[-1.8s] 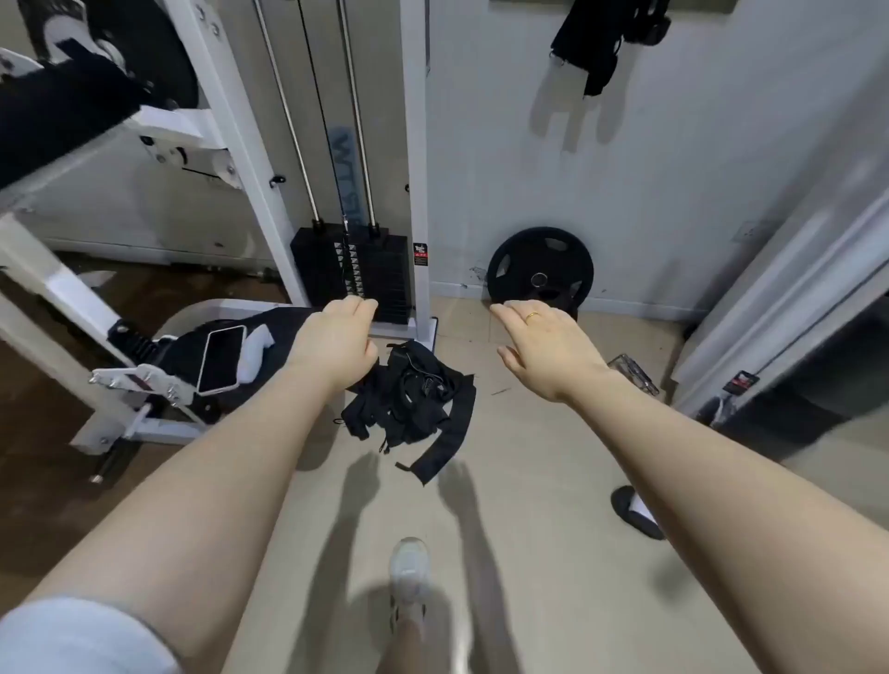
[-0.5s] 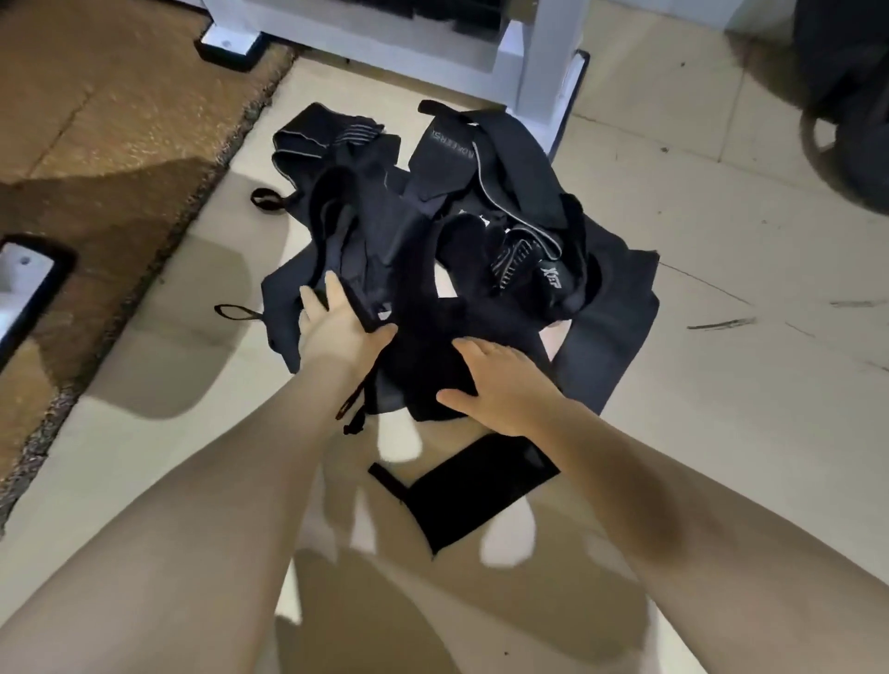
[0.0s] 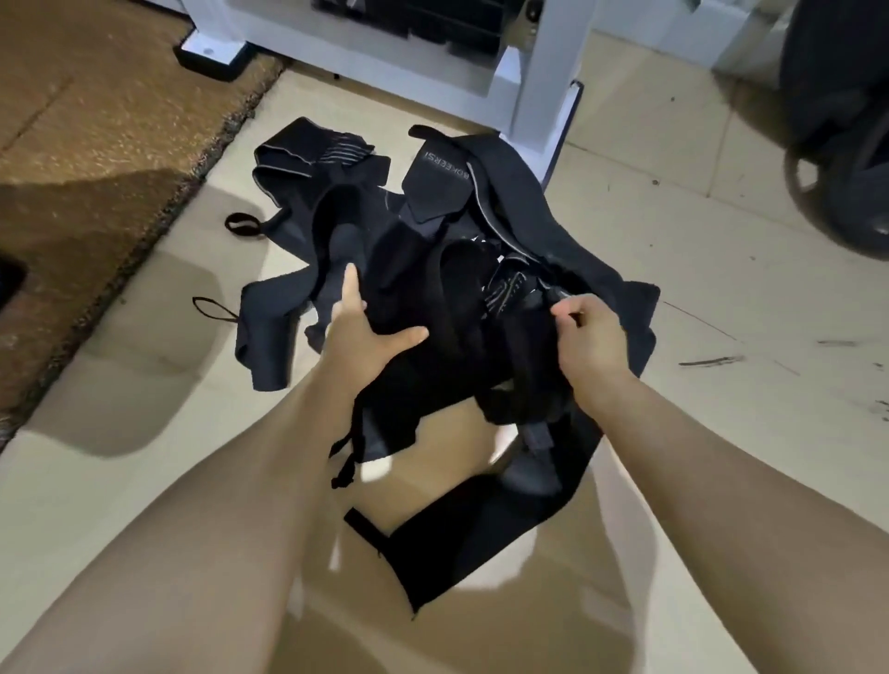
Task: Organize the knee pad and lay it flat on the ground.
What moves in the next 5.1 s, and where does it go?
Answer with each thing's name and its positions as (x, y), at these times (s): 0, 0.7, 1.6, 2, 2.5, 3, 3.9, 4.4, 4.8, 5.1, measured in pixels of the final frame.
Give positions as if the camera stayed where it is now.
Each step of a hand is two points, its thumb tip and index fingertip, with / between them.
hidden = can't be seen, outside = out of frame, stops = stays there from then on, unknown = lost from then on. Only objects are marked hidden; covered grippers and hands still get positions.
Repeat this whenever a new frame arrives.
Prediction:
black wrap with yellow XUEYING logo: hidden (402, 292) outside (787, 246) (753, 328) (796, 329) (686, 477) stops
black wrap with white XTEP logo: hidden hidden hidden hidden (545, 507) (529, 399) (433, 312) (403, 324) (407, 316) (423, 328)
black wrap with white edging and stripes: (507, 222) (507, 222) (507, 222) (507, 222) (507, 222) (507, 222) (507, 222) (503, 280) (490, 285) (539, 282)
rolled black XTEP wrap: (553, 306) (658, 293) (644, 296) stops
left hand: (429, 326)/(348, 264) (479, 373)/(473, 297) unknown
right hand: (568, 314)/(549, 306) (658, 360)/(622, 322) unknown

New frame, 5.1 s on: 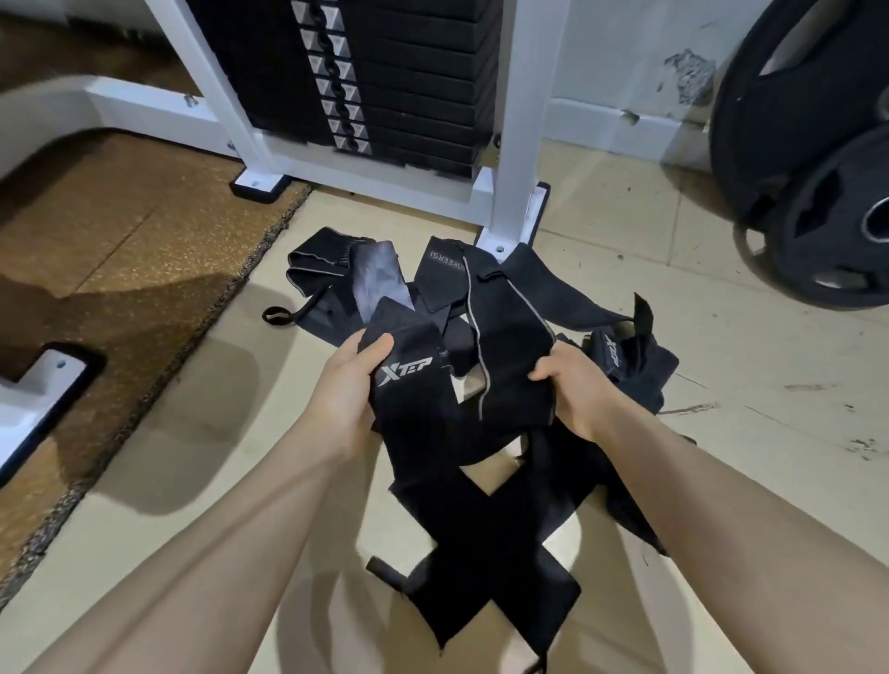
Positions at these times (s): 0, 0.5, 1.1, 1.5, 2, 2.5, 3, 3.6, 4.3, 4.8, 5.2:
black wrap with yellow XUEYING logo: (579, 389) (579, 389) (579, 389) (579, 389) (579, 389) (560, 399) (699, 335) (611, 404) (634, 481) (532, 396) (659, 499)
black wrap with white XTEP logo: (414, 389) (488, 454) (490, 526) (476, 466) (451, 454) (488, 421) (562, 385) (549, 321) (622, 376) (461, 484) (423, 350)
black wrap with white edging and stripes: (511, 347) (618, 400) (538, 387) (595, 386) (510, 447) (489, 549) stops
left hand: (392, 338)/(403, 326) (465, 361)/(516, 369) (511, 365)/(526, 380) (417, 339)/(487, 385) (435, 369)/(462, 389) (479, 382)/(501, 352) (541, 299)/(578, 362) (590, 376)/(626, 353) (677, 479)/(612, 469) (484, 287)/(509, 286) (435, 355)/(403, 313)
right hand: (531, 384)/(506, 361) (636, 407)/(622, 358) (600, 412)/(549, 347) (646, 349)/(623, 366) (569, 498)/(525, 489) (559, 417)/(576, 411) (731, 364)/(693, 311) (673, 378)/(627, 349) (725, 300)/(681, 279) (596, 495)/(613, 515) (669, 398)/(673, 362)

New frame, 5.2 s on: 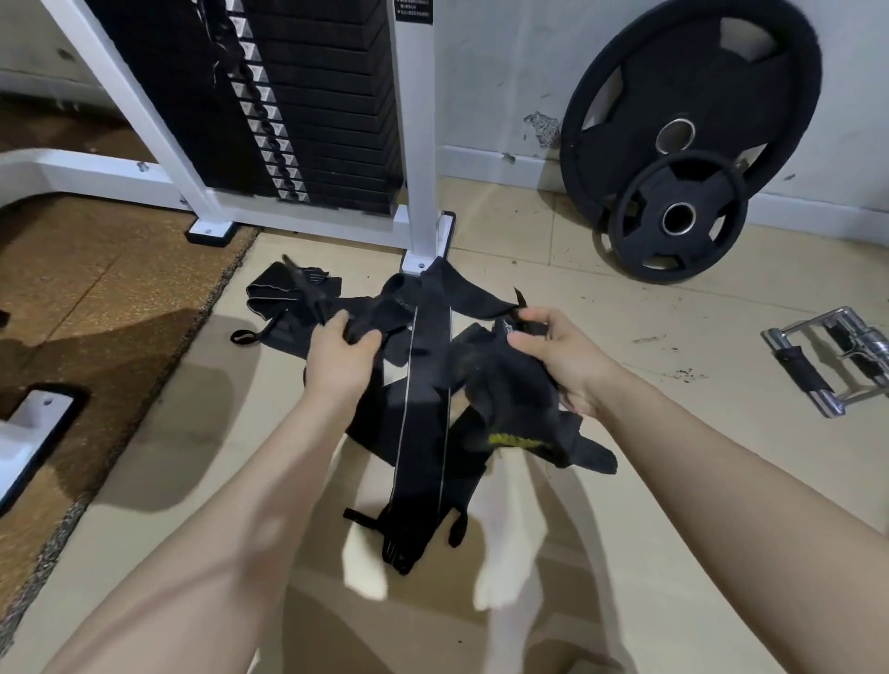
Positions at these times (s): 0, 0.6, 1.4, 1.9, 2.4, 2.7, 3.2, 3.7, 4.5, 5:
black wrap with yellow XUEYING logo: (514, 396) (457, 340) (464, 387) (434, 421) (429, 431) (431, 433) (439, 377) (503, 343) (508, 364) (489, 382)
black wrap with white XTEP logo: (364, 327) (406, 301) (395, 321) (394, 327) (394, 325) (387, 329) (381, 344) (394, 336) (407, 328) (396, 358)
left hand: (372, 331)/(349, 309) (417, 334)/(422, 369) (445, 371)/(435, 392) (439, 379)/(440, 358) (436, 385)/(439, 373) (443, 388)/(463, 359) (408, 383)/(419, 355) (361, 302)/(338, 254) (380, 250)/(411, 253) (371, 341)/(386, 322)
right hand: (507, 335)/(510, 316) (503, 305)/(455, 325) (483, 300)/(482, 327) (435, 354)/(434, 319) (408, 362)/(426, 327) (462, 356)/(464, 366) (519, 296)/(500, 310) (552, 253)/(518, 260) (536, 284)/(548, 207) (511, 335)/(506, 325)

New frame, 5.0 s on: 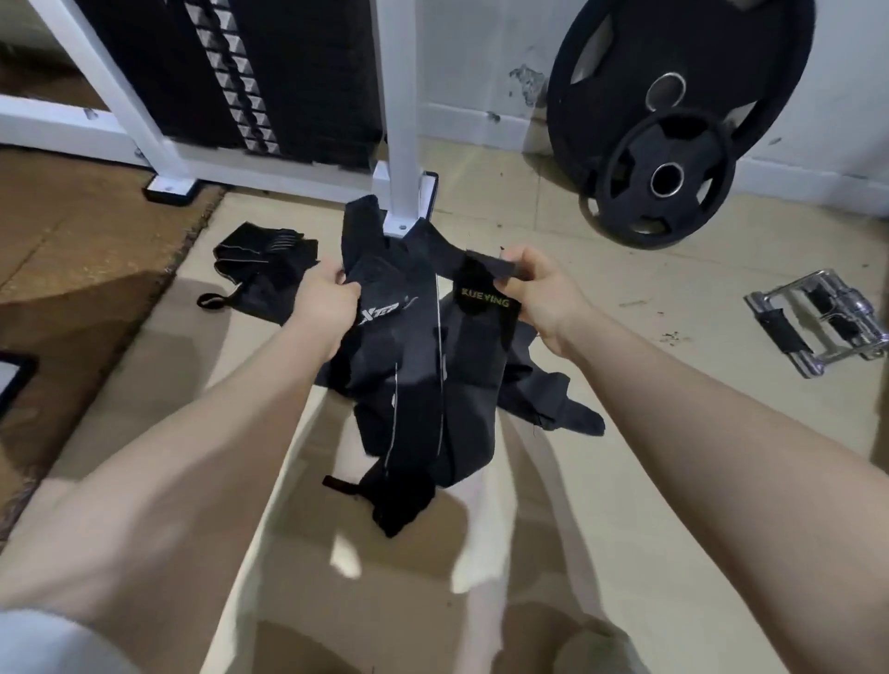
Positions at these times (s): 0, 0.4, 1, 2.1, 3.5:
black wrap with yellow XUEYING logo: (543, 399) (543, 399) (530, 319) (513, 295) (587, 269)
black wrap with yellow XUEYING logo: (478, 333) (468, 313) (431, 330) (461, 377) (458, 298)
black wrap with white XTEP logo: (378, 317) (370, 299) stops
left hand: (351, 294)/(366, 275) (470, 286)/(469, 269) (411, 303)/(414, 261) (478, 263)/(467, 293) (387, 223)/(439, 213)
right hand: (500, 285)/(495, 271) (476, 249)/(466, 250) (537, 302)/(527, 315) (559, 241)/(551, 264) (596, 240)/(539, 248)

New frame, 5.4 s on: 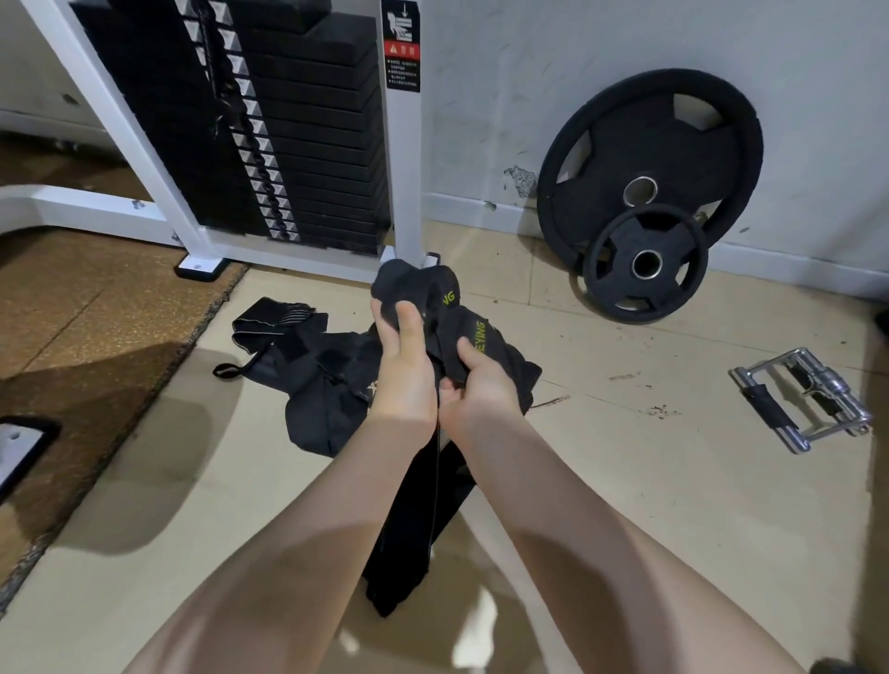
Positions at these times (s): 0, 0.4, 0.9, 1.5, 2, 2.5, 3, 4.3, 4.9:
black wrap with yellow XUEYING logo: (475, 347) (438, 356) (414, 343) (486, 329) (493, 323) (491, 321) (480, 328) (680, 433) (720, 448)
black wrap with yellow XUEYING logo: (428, 296) (407, 263) (397, 219) (426, 233) (461, 202) (459, 170) (485, 164) (629, 321) (710, 350)
left hand: (417, 283)/(383, 286) (408, 279)/(343, 209) (400, 230)/(391, 176) (410, 208)/(382, 132) (457, 178)/(476, 170) (449, 175)/(483, 166) (495, 256)/(505, 175) (668, 364)/(665, 344) (721, 393)/(717, 368)
right hand: (451, 332)/(451, 339) (470, 325)/(491, 380) (385, 269)/(425, 238) (492, 282)/(486, 261) (501, 243)/(496, 237) (498, 229)/(495, 229) (514, 206)/(501, 204) (704, 389)/(659, 397) (728, 467)/(698, 476)

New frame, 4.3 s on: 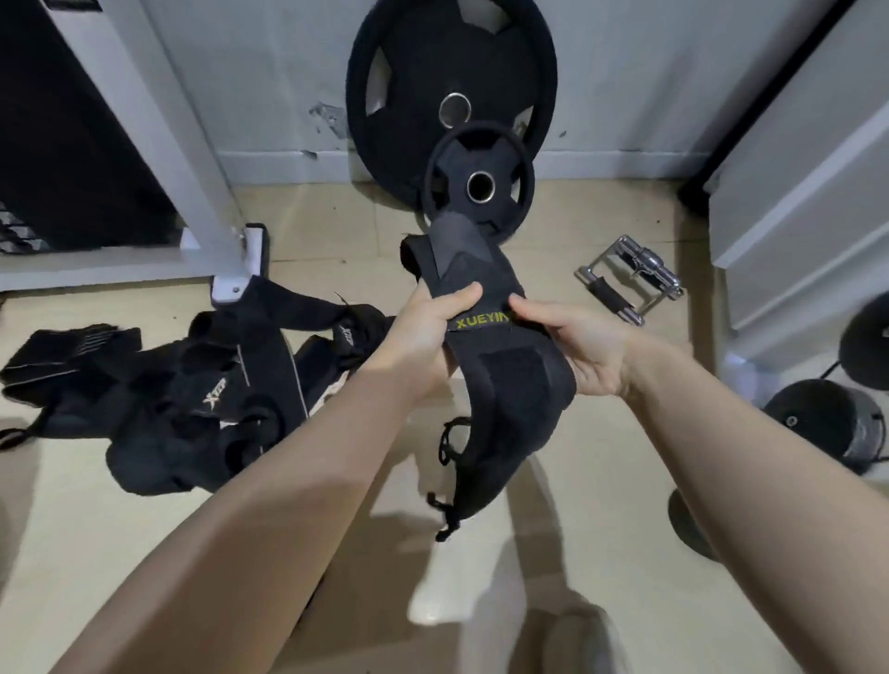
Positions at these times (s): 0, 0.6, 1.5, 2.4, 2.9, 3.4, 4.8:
black wrap with yellow XUEYING logo: (503, 359) (573, 341) (577, 361) (580, 409) (583, 422) (585, 418) (540, 405)
black wrap with yellow XUEYING logo: (428, 257) (543, 261) (554, 298) (574, 321) (575, 324) (575, 320) (519, 318)
left hand: (479, 292)/(478, 271) (558, 300)/(552, 277) (554, 366)/(561, 360) (576, 466)/(574, 469) (566, 468)/(543, 433) (575, 467)/(574, 405) (247, 470)/(210, 420)
right hand: (506, 311)/(474, 329) (571, 367)/(554, 382) (601, 367)/(613, 356) (597, 513)/(598, 511) (619, 544)/(606, 550) (632, 560)/(627, 536) (334, 428)/(334, 430)

